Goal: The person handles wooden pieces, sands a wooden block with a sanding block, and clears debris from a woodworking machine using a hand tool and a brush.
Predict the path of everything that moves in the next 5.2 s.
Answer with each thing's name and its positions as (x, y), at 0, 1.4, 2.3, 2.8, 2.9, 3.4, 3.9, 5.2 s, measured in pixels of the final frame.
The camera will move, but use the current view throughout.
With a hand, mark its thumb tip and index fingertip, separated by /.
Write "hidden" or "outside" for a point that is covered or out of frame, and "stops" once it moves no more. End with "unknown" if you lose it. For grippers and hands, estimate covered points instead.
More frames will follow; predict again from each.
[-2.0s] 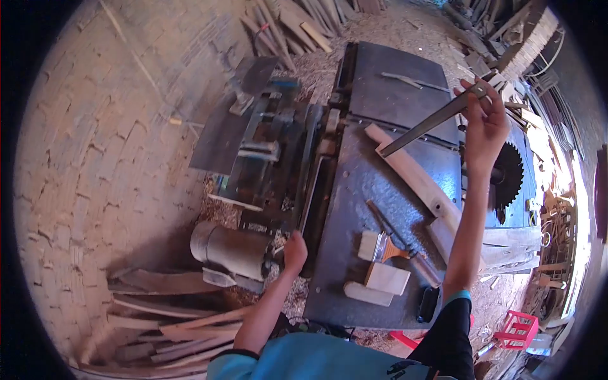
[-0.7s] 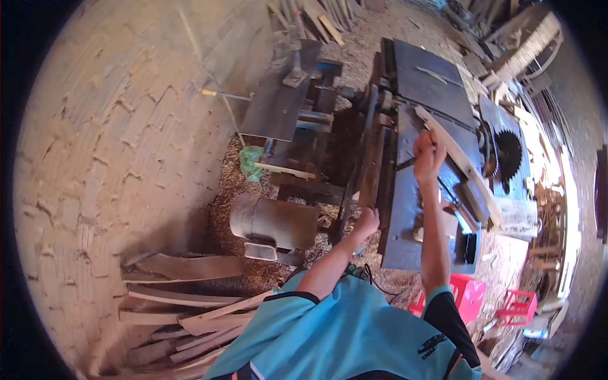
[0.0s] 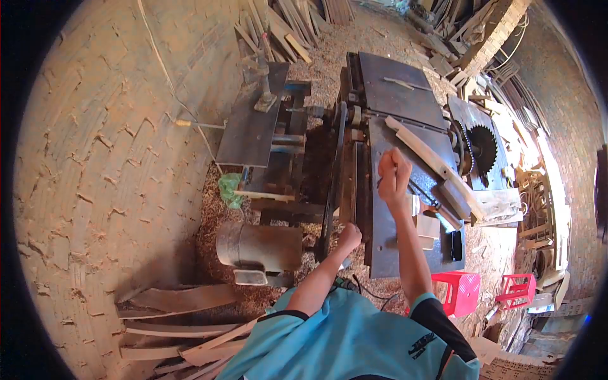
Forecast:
long flat metal blade: hidden (381, 189) (379, 195) (376, 208) (378, 212) (382, 215) (385, 219) hidden
right hand: (384, 156)/(387, 165) (392, 162)/(391, 176) (398, 167)/(398, 181) (389, 177)/(388, 190) (397, 181)/(394, 194) (390, 190)/(391, 201) (396, 190)/(397, 205) (386, 195)/(386, 205)

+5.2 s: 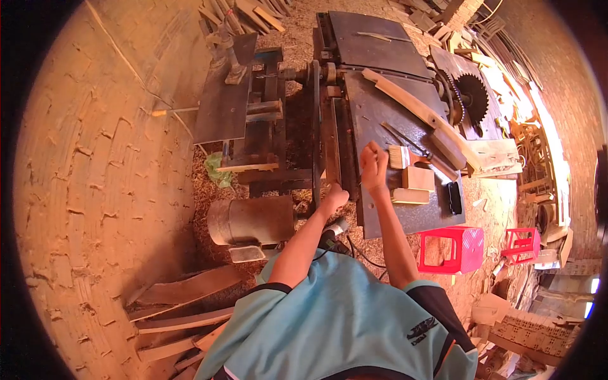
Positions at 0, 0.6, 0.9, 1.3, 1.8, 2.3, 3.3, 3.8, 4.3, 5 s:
long flat metal blade: hidden hidden hidden hidden (357, 151) (354, 123) (350, 138) (355, 138) (363, 145) (358, 163)
right hand: (366, 146)/(369, 158) (361, 146)/(363, 158) (362, 151)/(362, 163) (359, 134)/(360, 145) (360, 114)/(360, 125) (367, 83)/(363, 96) (355, 107)/(360, 118) (359, 107)/(364, 121) (371, 115)/(376, 129) (357, 124)/(360, 136)

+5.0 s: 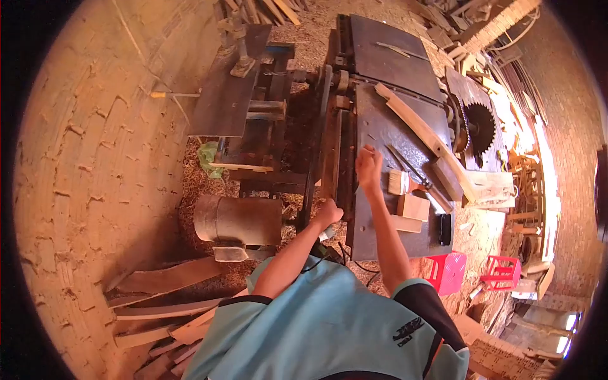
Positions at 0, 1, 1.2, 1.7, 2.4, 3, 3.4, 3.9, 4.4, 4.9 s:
long flat metal blade: (358, 188) (354, 187) (335, 192) (338, 176) (299, 154) (336, 122) (304, 135) (376, 136) (360, 140) (344, 206)
left hand: (336, 212)/(332, 211) (335, 212)/(330, 206) (336, 214)/(331, 208) (341, 221)/(328, 206) (343, 225)/(330, 205) (343, 224)/(327, 207) (345, 225)/(334, 213) (343, 223)/(333, 222) (342, 224)/(331, 210) (341, 218)/(336, 205)
right hand: (364, 147)/(365, 161) (369, 135)/(368, 150) (323, 133)/(331, 141) (322, 107)/(325, 115) (306, 166)/(313, 163) (333, 146)/(336, 149) (316, 159)/(319, 161) (360, 152)/(356, 153) (358, 151)/(355, 158) (352, 229)/(348, 219)

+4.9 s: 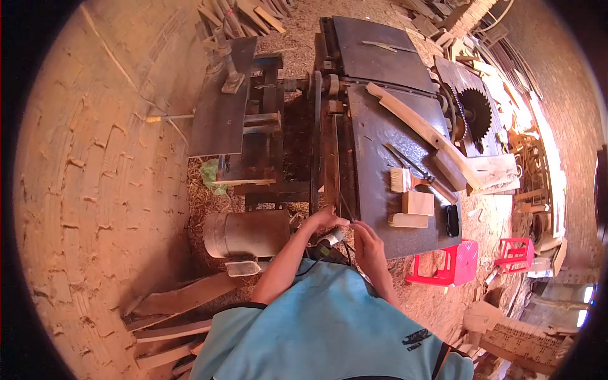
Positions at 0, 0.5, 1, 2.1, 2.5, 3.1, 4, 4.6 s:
long flat metal blade: (348, 212) (340, 234) (340, 226) (346, 199) (342, 191) (357, 209) (354, 171) (356, 168)
left hand: (347, 222)/(341, 210) (347, 206)/(345, 218) (346, 210)/(342, 222) (327, 208)/(339, 218) (332, 205)/(342, 211) (340, 193)/(334, 192) (342, 192)/(334, 198) (342, 192)/(334, 199)
right hand: (358, 234)/(353, 224) (346, 229)/(356, 207) (338, 253)/(342, 239) (340, 223)/(350, 206) (343, 210)/(346, 197) (363, 242)/(362, 230) (361, 185)/(359, 178) (372, 191)/(369, 183)

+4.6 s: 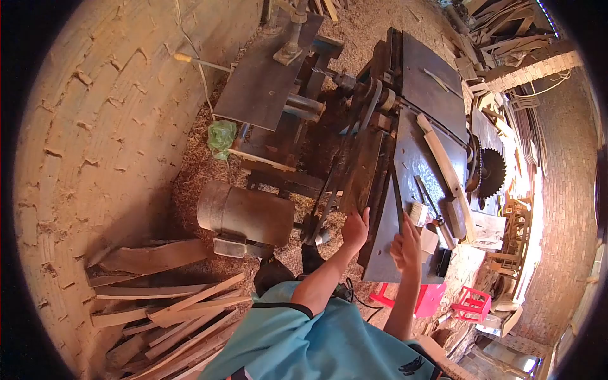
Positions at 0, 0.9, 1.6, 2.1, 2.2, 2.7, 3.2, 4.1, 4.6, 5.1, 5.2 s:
long flat metal blade: (397, 196) (399, 197) (403, 202) (421, 244) (425, 251) (398, 274) (382, 278) (374, 283) (432, 263) (444, 242) (444, 238)
left hand: (368, 209)/(355, 212) (380, 164)/(384, 152) (377, 179)/(376, 168) (372, 209)/(370, 200) (375, 209)/(372, 201) (370, 190)/(368, 181) (367, 212)/(365, 209) (379, 223)/(375, 221) (418, 227)/(422, 215) (422, 207)/(420, 205) (425, 204)/(423, 203)
right hand: (406, 224)/(403, 214) (390, 243)/(400, 230) (393, 252)/(402, 236) (440, 272)/(443, 267) (445, 274)/(446, 267) (421, 289)/(423, 286) (402, 296)/(399, 294) (381, 322)/(380, 318) (428, 310)/(430, 302) (442, 264)/(439, 257) (440, 262)/(436, 257)

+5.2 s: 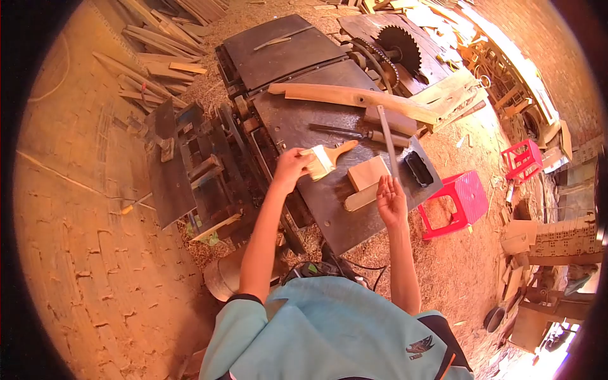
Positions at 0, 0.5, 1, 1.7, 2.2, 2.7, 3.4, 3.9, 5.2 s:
paintbrush with orange handle: (325, 159) (297, 202) (298, 201) (304, 197) (301, 199) (302, 188) (290, 187) (266, 151) (251, 122)
left hand: (311, 154)/(312, 153) (264, 208)/(265, 207) (272, 220)/(280, 221) (289, 213)/(299, 211) (276, 223)/(289, 218) (285, 222)/(290, 213) (269, 210)/(285, 207) (271, 205)/(283, 214) (272, 204)/(285, 212)
right hand: (396, 179)/(388, 177) (303, 192)/(298, 191) (290, 204)/(290, 202) (299, 193)/(299, 196) (289, 193)/(294, 196) (297, 180)/(302, 188) (285, 189)/(289, 189) (262, 144)/(267, 147) (254, 135)/(252, 130)

